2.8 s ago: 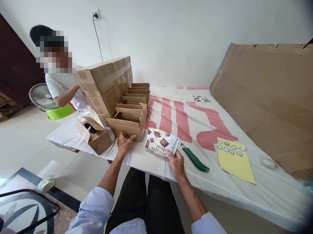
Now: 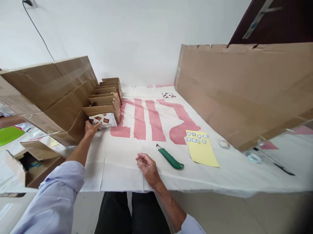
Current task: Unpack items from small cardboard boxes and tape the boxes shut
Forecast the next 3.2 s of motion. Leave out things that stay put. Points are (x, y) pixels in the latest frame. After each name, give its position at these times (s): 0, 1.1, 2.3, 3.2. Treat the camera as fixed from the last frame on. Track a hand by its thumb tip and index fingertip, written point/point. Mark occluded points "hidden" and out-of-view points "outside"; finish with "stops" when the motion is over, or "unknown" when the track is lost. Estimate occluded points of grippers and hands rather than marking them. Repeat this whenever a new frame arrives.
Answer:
small cardboard box with sticker: (37, 165) (37, 165) (95, 179) (100, 176)
right hand: (137, 161)/(136, 156) (168, 153)/(169, 150) (113, 166)/(114, 157) (112, 159)/(113, 164)

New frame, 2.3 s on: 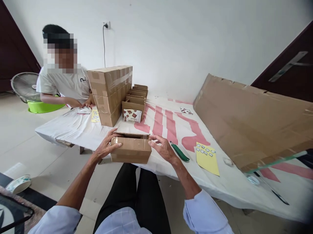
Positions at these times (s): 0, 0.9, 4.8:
right hand: (148, 142)/(147, 138) (149, 137)/(147, 141) (224, 162)/(221, 163)

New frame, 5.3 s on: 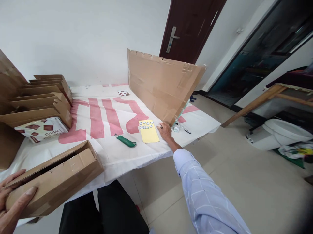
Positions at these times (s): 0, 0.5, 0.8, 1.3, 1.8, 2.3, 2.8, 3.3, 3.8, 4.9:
small cardboard box with sticker: hidden (59, 178) (61, 178) (63, 178) (60, 180) (56, 179) (56, 178) (54, 176) (46, 184) (40, 186)
right hand: (158, 127)/(158, 125) (158, 126)/(160, 126) (159, 125)/(161, 126) (160, 124)/(162, 123) (160, 125)/(162, 125) (160, 125)/(162, 125) (160, 124)/(162, 125) (161, 124)/(164, 125) (158, 121)/(161, 119) (79, 155)/(86, 154)

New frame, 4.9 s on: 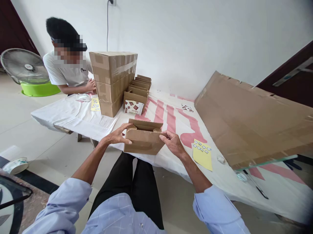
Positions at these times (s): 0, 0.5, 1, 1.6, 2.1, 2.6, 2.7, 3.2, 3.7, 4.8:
small cardboard box with sticker: (143, 138) (143, 138) (146, 139) (146, 138) (146, 133) (158, 126) (157, 126) (168, 130) stops
turquoise snack packet: hidden (147, 140) (147, 140) (146, 142) (149, 131) (180, 119) (180, 124) (154, 136) (140, 134) (135, 137)
left hand: (132, 142)/(134, 124) (129, 147)/(136, 127) (138, 140)/(138, 130) (130, 153)/(135, 130) (133, 144)/(134, 121) (148, 129)/(149, 112) (149, 129)/(148, 111) (145, 142)/(142, 132) (127, 134)/(126, 127) (124, 134)/(120, 131)
right hand: (160, 135)/(160, 138) (161, 150)/(158, 152) (150, 155)/(150, 146) (155, 142)/(152, 140) (161, 128)/(157, 131) (200, 113)/(197, 115) (199, 116)/(197, 119) (171, 129)/(169, 127) (154, 137)/(149, 138) (146, 138)/(144, 138)

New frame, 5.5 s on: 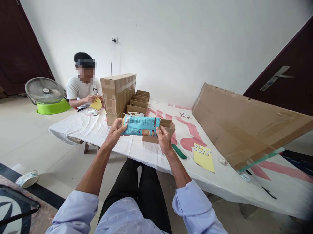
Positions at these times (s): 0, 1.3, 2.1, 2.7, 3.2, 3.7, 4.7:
small cardboard box with sticker: (164, 129) (164, 129) (162, 128) (160, 130) (160, 131) (158, 131) (157, 132)
turquoise snack packet: (141, 126) (132, 145) (133, 123) (133, 122) (134, 122) stops
left hand: (128, 125)/(125, 122) (125, 146)/(121, 143) (128, 124)/(124, 122) (128, 124)/(125, 120) (135, 130)/(135, 122) (137, 128)/(136, 122) (142, 127)/(142, 128)
right hand: (156, 126)/(150, 126) (140, 144)/(138, 146) (170, 132)/(173, 126) (167, 134)/(178, 124) (163, 137)/(170, 127) (160, 142)/(169, 131) (160, 142)/(169, 131)

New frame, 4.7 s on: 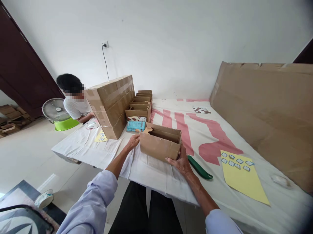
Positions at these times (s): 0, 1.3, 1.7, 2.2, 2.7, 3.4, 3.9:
small cardboard box with sticker: (160, 142) (142, 160) (137, 163) (136, 154) stops
left hand: (142, 137)/(143, 137) (141, 184)/(130, 166) (134, 175)/(125, 157) (137, 175)/(122, 145) (139, 174)/(130, 144) (139, 172)/(132, 142) (140, 172)/(133, 141)
right hand: (166, 156)/(177, 140) (141, 179)/(152, 160) (137, 176)/(150, 154) (138, 167)/(145, 149) (139, 161)/(137, 160) (136, 158)/(138, 158) (136, 159)/(140, 163)

